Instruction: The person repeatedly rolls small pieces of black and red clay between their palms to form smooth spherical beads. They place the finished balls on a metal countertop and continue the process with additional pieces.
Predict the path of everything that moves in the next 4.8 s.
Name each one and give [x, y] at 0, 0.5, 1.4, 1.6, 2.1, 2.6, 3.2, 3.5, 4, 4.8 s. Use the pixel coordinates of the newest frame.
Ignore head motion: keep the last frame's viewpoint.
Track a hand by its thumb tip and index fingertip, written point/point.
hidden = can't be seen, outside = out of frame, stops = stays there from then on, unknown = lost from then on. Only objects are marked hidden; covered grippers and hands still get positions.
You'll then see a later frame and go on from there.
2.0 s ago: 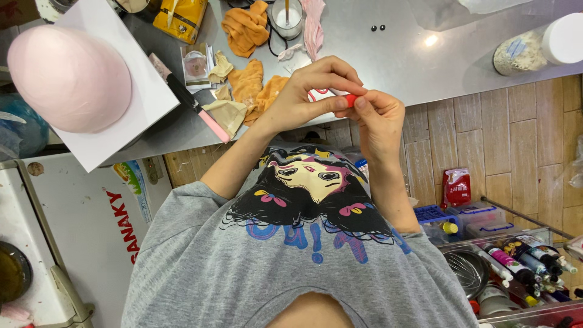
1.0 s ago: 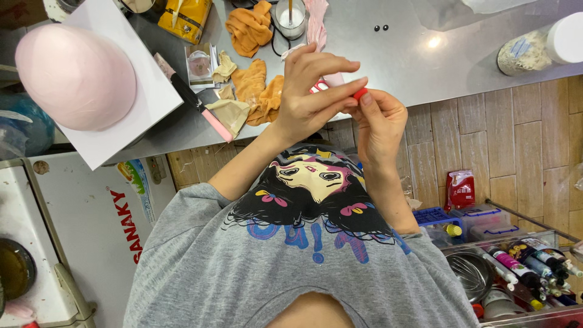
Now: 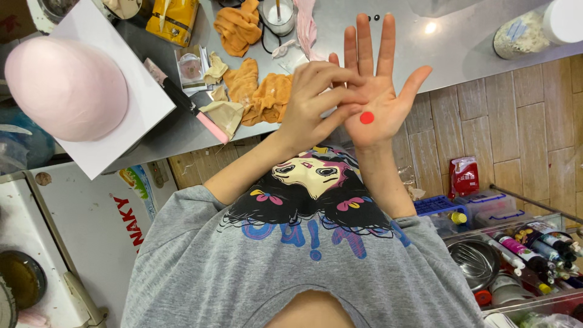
small piece of red clay: [366, 118] [369, 117] [374, 103] [374, 110] hidden hidden [350, 126] hidden hidden [369, 108]
left hand: [359, 112]/[361, 96] [357, 158]/[368, 111] [364, 142]/[370, 91] [371, 143]/[373, 97] [386, 141]/[430, 41] [364, 182]/[425, 77] [400, 175]/[411, 65] [401, 167]/[413, 54] [402, 181]/[423, 51] [341, 146]/[364, 99]
right hand: [435, 67]/[390, 19] [448, 70]/[403, 15] [473, 87]/[431, 13] [460, 77]/[419, 12] unknown

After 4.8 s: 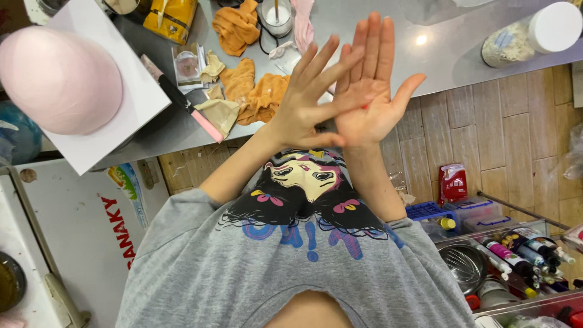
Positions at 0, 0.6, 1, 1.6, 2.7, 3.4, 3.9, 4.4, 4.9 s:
small piece of red clay: [366, 106] [355, 105] [360, 111] [366, 100] hidden [384, 105] [376, 105] hidden hidden
left hand: [339, 141]/[362, 97] [344, 155]/[356, 101] [341, 162]/[362, 109] [351, 153]/[366, 93] [371, 153]/[392, 91] [363, 156]/[383, 98] [352, 148]/[370, 90] [354, 162]/[376, 106] [372, 114]/[356, 36]
right hand: [430, 74]/[387, 21] [442, 82]/[406, 20] [445, 81]/[412, 20] [450, 78]/[416, 16] [458, 74]/[430, 8] [468, 77]/[443, 10] [462, 80]/[431, 13] [460, 86]/[430, 18] [462, 87]/[433, 18]

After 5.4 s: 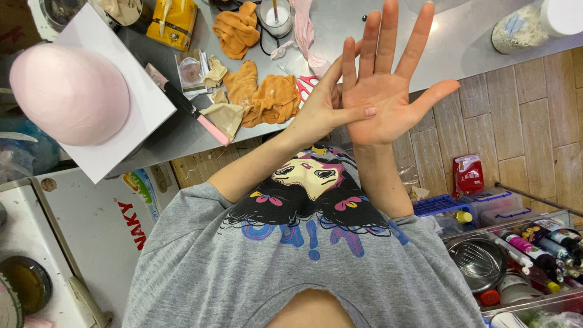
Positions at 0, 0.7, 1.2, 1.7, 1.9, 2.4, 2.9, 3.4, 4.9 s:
left hand: [371, 114]/[361, 43] [373, 117]/[364, 52] [372, 114]/[366, 57] [371, 117]/[362, 53] [377, 117]/[362, 50] [362, 96]/[358, 52] [369, 111]/[359, 44] [363, 147]/[369, 104] [358, 171]/[368, 107]
right hand: [466, 83]/[431, 12] [466, 86]/[430, 17] [468, 84]/[422, 12] [466, 85]/[415, 12] [468, 87]/[419, 12] [464, 84]/[416, 12] [463, 80]/[416, 10] [465, 73]/[422, 9] [471, 85]/[432, 14]

